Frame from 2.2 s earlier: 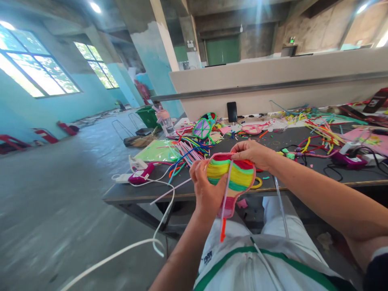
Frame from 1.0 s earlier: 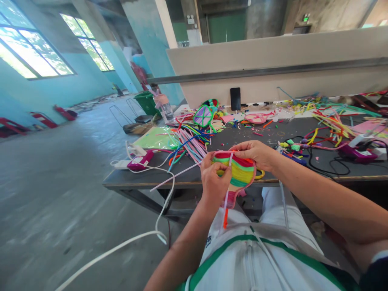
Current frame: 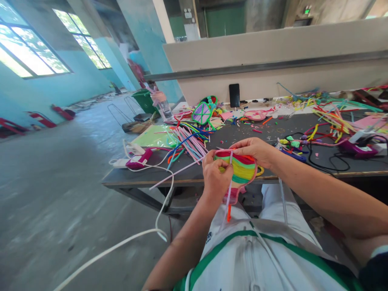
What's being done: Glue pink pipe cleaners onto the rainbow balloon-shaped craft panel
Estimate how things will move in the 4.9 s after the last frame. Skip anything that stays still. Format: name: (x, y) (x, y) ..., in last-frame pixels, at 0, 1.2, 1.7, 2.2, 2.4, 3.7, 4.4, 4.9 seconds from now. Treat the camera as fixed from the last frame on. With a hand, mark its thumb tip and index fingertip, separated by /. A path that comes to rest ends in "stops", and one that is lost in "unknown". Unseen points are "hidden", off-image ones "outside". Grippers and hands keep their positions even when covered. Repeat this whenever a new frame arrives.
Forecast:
rainbow balloon-shaped craft panel: (236, 172) (239, 160) (236, 161) (237, 163) (237, 164) (231, 165) (232, 166) (249, 173)
pink pipe cleaner: (230, 185) (234, 176) (233, 178) (234, 178) (234, 179) (228, 179) (228, 182) (244, 186)
left hand: (228, 166)/(229, 168) (230, 162)/(229, 157) (235, 168)/(234, 164) (237, 171)/(236, 166) (238, 173)/(236, 167) (233, 173)/(230, 166) (234, 178)/(231, 168) (249, 187)/(246, 175)
right hand: (231, 154)/(231, 150) (240, 139)/(241, 136) (237, 141)/(238, 137) (238, 142)/(237, 139) (238, 143)/(237, 140) (231, 139)/(232, 140) (246, 137)/(242, 133) (262, 155)/(257, 146)

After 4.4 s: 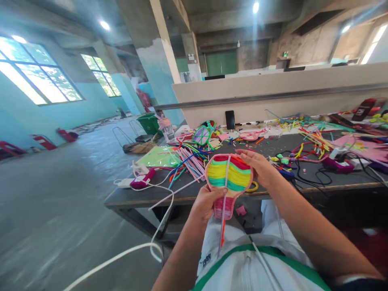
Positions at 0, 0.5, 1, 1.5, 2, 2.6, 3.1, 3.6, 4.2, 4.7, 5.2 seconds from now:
rainbow balloon-shaped craft panel: (228, 180) (241, 185) (243, 185) (245, 187) (246, 189) (247, 190) (247, 190) (248, 189) (249, 187) (247, 187) (251, 182)
pink pipe cleaner: (225, 194) (238, 197) (240, 197) (241, 198) (239, 202) (241, 201) (241, 200) (242, 198) (243, 195) (241, 195) (245, 189)
left hand: (229, 191)/(227, 183) (242, 197)/(240, 188) (246, 198)/(242, 190) (246, 200)/(243, 191) (242, 193)/(243, 190) (235, 197)/(239, 199) (244, 208)/(244, 205) (244, 208)/(243, 205) (237, 222)/(238, 212) (238, 219)/(234, 206) (230, 211)/(229, 211)
right hand: (237, 156)/(235, 152) (249, 169)/(246, 163) (247, 170)/(247, 168) (250, 170)/(251, 171) (250, 172)/(251, 172) (252, 173)/(253, 172) (252, 173)/(253, 173) (253, 172)/(254, 172) (254, 172)/(255, 170) (255, 171)/(256, 171) (258, 169)/(259, 168)

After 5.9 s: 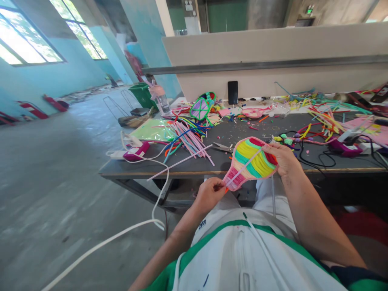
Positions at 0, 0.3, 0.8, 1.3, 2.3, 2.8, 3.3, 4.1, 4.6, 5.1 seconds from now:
rainbow balloon-shaped craft panel: (251, 162) (251, 162) (246, 167) stops
pink pipe cleaner: (244, 167) (243, 168) (237, 178) (238, 179) (239, 177) (238, 178) (238, 177) (237, 179) stops
left hand: (225, 188)/(225, 189) (226, 189)/(226, 190) (228, 178)/(229, 176) (233, 182)/(236, 185) (234, 201)/(236, 195) (234, 198)/(235, 196) (232, 198)/(233, 199) (232, 200)/(234, 195) (230, 201)/(232, 195) (227, 191)/(231, 185)
right hand: (261, 147)/(263, 147) (261, 148)/(261, 148) (256, 151)/(256, 151) (255, 153)/(255, 151) (253, 154)/(255, 152) stops

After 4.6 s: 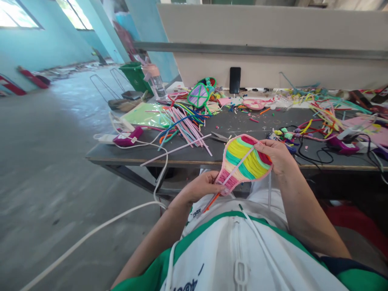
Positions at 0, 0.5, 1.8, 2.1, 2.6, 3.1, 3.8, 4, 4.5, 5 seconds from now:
rainbow balloon-shaped craft panel: (244, 162) (244, 162) (236, 167) (236, 168) (230, 171) (228, 174) stops
pink pipe cleaner: (236, 170) (233, 172) (228, 175) (228, 176) (223, 178) (221, 180) stops
left hand: (227, 193)/(229, 186) (225, 182)/(228, 177) (237, 158)/(230, 148) (235, 157)/(222, 139) (236, 159)/(230, 145) (237, 163)/(231, 156) (237, 164)/(230, 160) stops
right hand: (253, 146)/(254, 146) (253, 146)/(253, 145) (245, 150)/(246, 151) (243, 151)/(244, 152) (237, 153)/(236, 153) (233, 156)/(233, 158) (233, 158)/(232, 157) (233, 157)/(231, 156) (232, 158)/(232, 158) (232, 157)/(234, 157)

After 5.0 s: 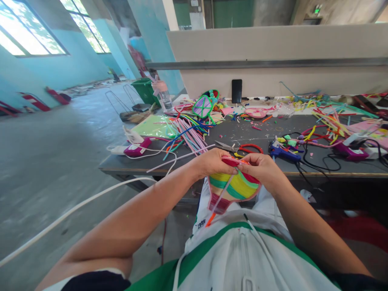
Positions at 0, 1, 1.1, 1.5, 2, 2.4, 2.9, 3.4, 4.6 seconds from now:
rainbow balloon-shaped craft panel: (232, 184) (231, 180) (231, 180) (231, 181) (231, 180) (233, 179) (229, 177) (229, 175) (233, 174)
left hand: (240, 175)/(233, 169) (231, 170)/(235, 164) (231, 171)/(235, 165) (231, 171)/(235, 165) (230, 171)/(234, 165) (236, 171)/(232, 160) (236, 166)/(227, 164) (237, 163)/(228, 160) (234, 151)/(234, 154)
right hand: (235, 166)/(238, 166) (242, 161)/(247, 156) (242, 162)/(247, 157) (240, 163)/(243, 157) (240, 164)/(239, 160) (238, 166)/(239, 163) (242, 167)/(238, 157) (247, 153)/(240, 156) (242, 157)/(241, 158)

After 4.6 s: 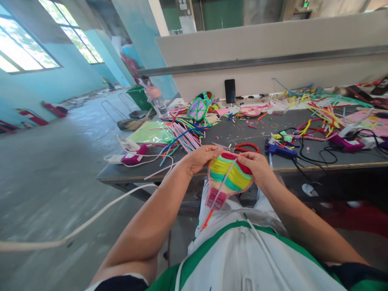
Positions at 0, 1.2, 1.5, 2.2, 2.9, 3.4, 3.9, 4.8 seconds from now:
left hand: (227, 152)/(229, 155) (232, 166)/(225, 159) (231, 167)/(224, 162) (232, 171)/(229, 163) (230, 173)/(226, 167) stops

